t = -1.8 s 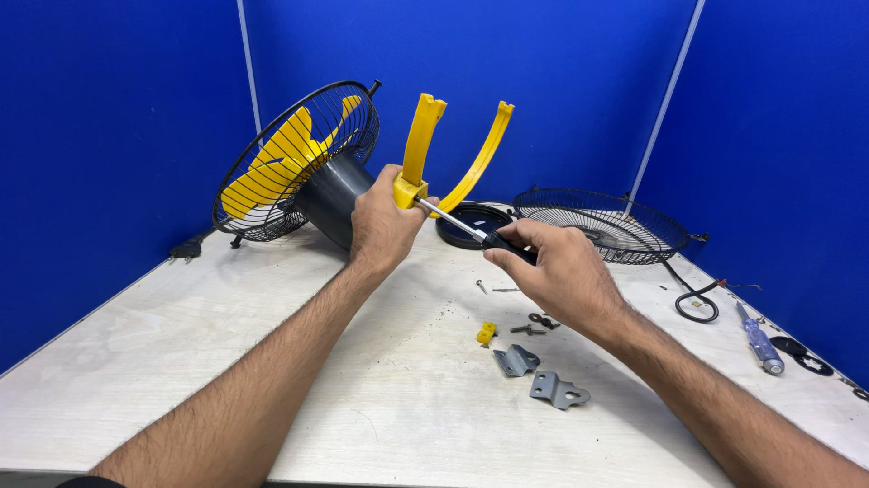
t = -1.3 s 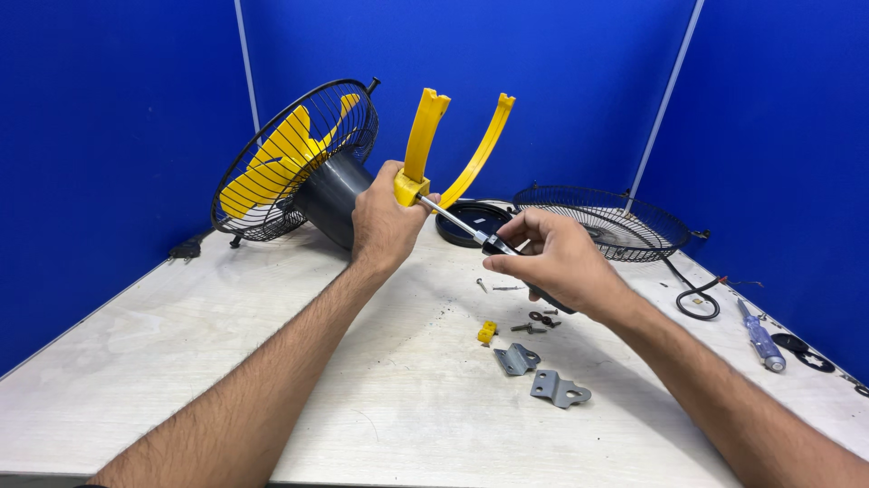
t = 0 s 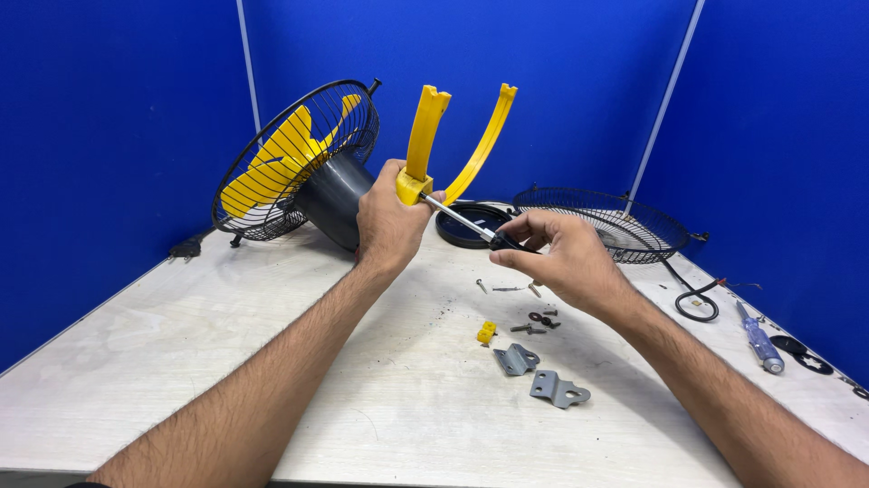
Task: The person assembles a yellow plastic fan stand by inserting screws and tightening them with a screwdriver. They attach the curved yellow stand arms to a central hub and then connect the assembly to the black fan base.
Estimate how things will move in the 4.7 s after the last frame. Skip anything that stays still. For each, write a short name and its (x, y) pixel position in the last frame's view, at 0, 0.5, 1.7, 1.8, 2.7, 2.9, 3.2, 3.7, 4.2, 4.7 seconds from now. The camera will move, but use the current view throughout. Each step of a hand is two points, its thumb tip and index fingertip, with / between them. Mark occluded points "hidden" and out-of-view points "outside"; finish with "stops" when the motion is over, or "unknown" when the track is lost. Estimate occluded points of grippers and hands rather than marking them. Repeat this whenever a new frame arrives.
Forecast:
black-handled screwdriver: (500, 241) (500, 255) (499, 261) (496, 261) (491, 253) (493, 259) (490, 256) (490, 260) (492, 265) (492, 268)
right hand: (501, 262)/(508, 248) (490, 270)/(492, 260) (487, 269)/(491, 273) (483, 280)/(489, 271) (494, 270)/(496, 265) (490, 256)/(493, 270) (484, 271)/(493, 266) (483, 277)/(494, 271) (480, 274)/(483, 267) (491, 251)/(483, 274)

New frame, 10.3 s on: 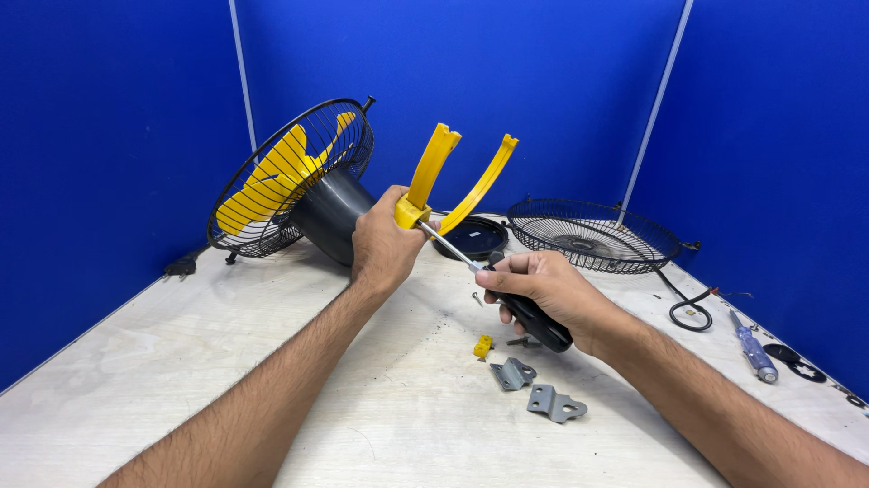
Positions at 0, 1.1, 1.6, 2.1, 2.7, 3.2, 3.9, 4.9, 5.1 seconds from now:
right hand: (480, 276)/(486, 294) (483, 277)/(487, 294) (482, 273)/(482, 291) (478, 280)/(482, 287) (476, 295)/(484, 275) (478, 290)/(490, 283) (478, 289)/(489, 289) (478, 290)/(487, 280) (481, 284)/(494, 279)

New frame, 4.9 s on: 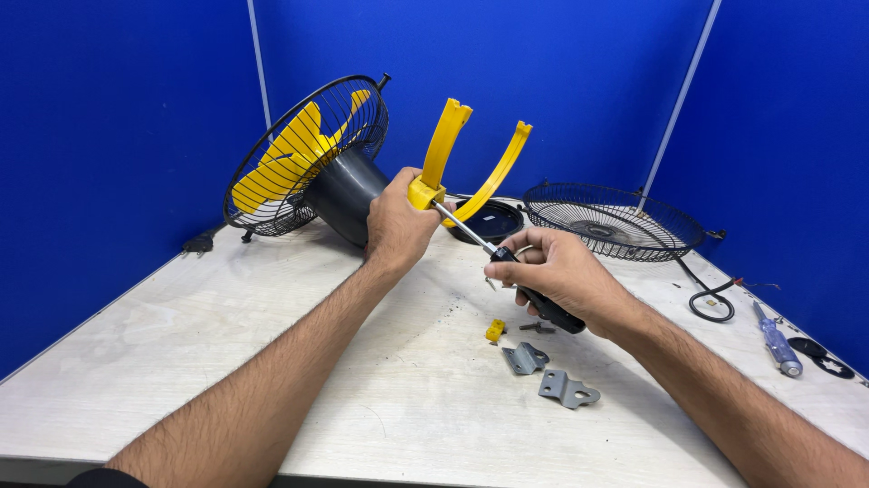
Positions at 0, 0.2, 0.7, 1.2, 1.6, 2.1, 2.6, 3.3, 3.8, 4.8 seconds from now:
yellow curved fan stand with hub: (424, 194) (424, 193) (426, 195) (425, 195) (426, 195) (424, 203) (418, 202) (412, 182) (436, 201) (490, 212)
black-handled screwdriver: (505, 258) (507, 257) (508, 258) (505, 260) (508, 263) (518, 245) (501, 254) (518, 262) (518, 289) (527, 294)
left hand: (454, 204)/(430, 185) (451, 204)/(429, 184) (452, 204)/(429, 184) (453, 206)/(432, 187) (451, 210)/(432, 191) (430, 168)/(419, 181) (417, 174)/(416, 181) (400, 166)/(400, 163) (431, 181)/(422, 181) (490, 232)/(483, 195)
right hand: (494, 274)/(502, 265) (496, 268)/(509, 264) (496, 272)/(508, 266) (494, 270)/(504, 268) (499, 262)/(505, 275) (510, 249)/(515, 254) (492, 263)/(499, 265) (509, 278)/(525, 262) (520, 296)/(525, 276) (598, 206)/(578, 205)

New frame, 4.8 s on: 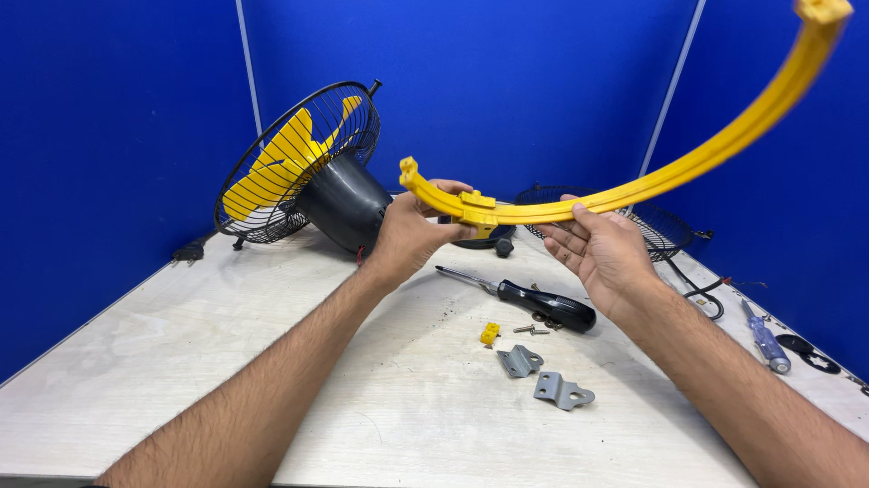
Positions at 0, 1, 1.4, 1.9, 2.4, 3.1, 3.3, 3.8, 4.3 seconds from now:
yellow curved fan stand with hub: (477, 213) (477, 222) (478, 221) (473, 223) (469, 226) (471, 226) (468, 222) (485, 222) (474, 236)
left hand: (478, 233)/(470, 196) (466, 204)/(466, 228) (474, 213)/(469, 229) (477, 221)/(461, 219) (476, 221)/(467, 204) (484, 213)/(471, 200) (473, 200)/(468, 203) (460, 191)/(439, 196) (487, 244)/(484, 218)
right hand: (582, 205)/(563, 205) (561, 204)/(552, 219) (562, 209)/(551, 223) (556, 214)/(552, 227) (553, 218)/(552, 228) (554, 216)/(548, 225) (553, 211)/(546, 222) (575, 204)/(567, 213) (557, 194)/(554, 189)

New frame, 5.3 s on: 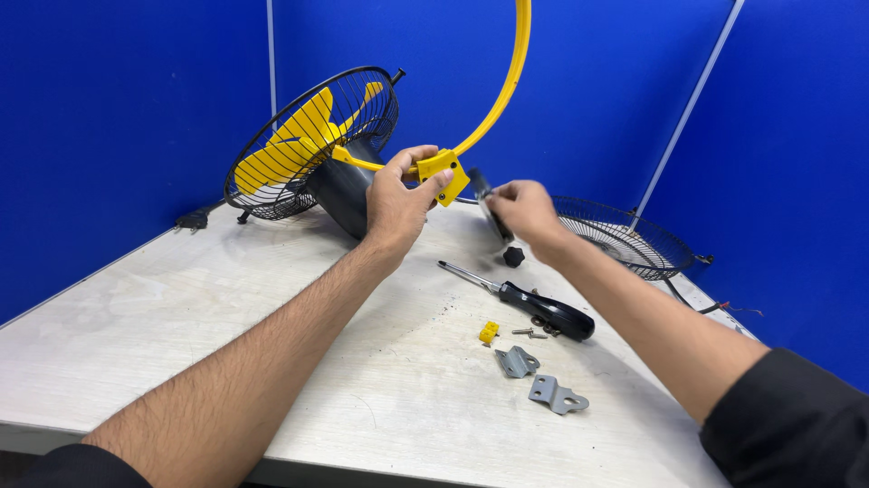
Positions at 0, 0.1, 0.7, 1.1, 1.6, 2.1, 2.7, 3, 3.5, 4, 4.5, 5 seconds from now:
yellow curved fan stand with hub: (444, 176) (440, 172) (459, 187) (471, 185) (478, 187) (493, 196) (490, 188) (487, 188) (508, 191) (492, 189) (487, 189) (496, 180)
round black fan base: (490, 209) (483, 202) (476, 232) (485, 230) (492, 231) (497, 252) (497, 264) (496, 265) (496, 267) (493, 264) (492, 264) (501, 255)
left hand: (447, 174)/(435, 153) (442, 171)/(432, 150) (461, 186)/(451, 169) (469, 191)/(464, 168) (480, 191)/(476, 169) (491, 191)/(493, 178) (479, 202)/(495, 232) (474, 202)/(493, 239) (471, 201)/(482, 236) (474, 200)/(473, 224) (477, 195)/(482, 205) (498, 224)/(490, 198)
right hand: (487, 196)/(486, 200) (510, 177)/(502, 182) (509, 228)/(502, 225) (506, 236)/(503, 225) (501, 236)/(497, 227) (519, 227)/(553, 211) (525, 223)/(523, 223) (525, 225)/(522, 229) (525, 226)/(522, 228) (525, 226)/(523, 228) (525, 223)/(521, 224) (537, 215)/(533, 216)

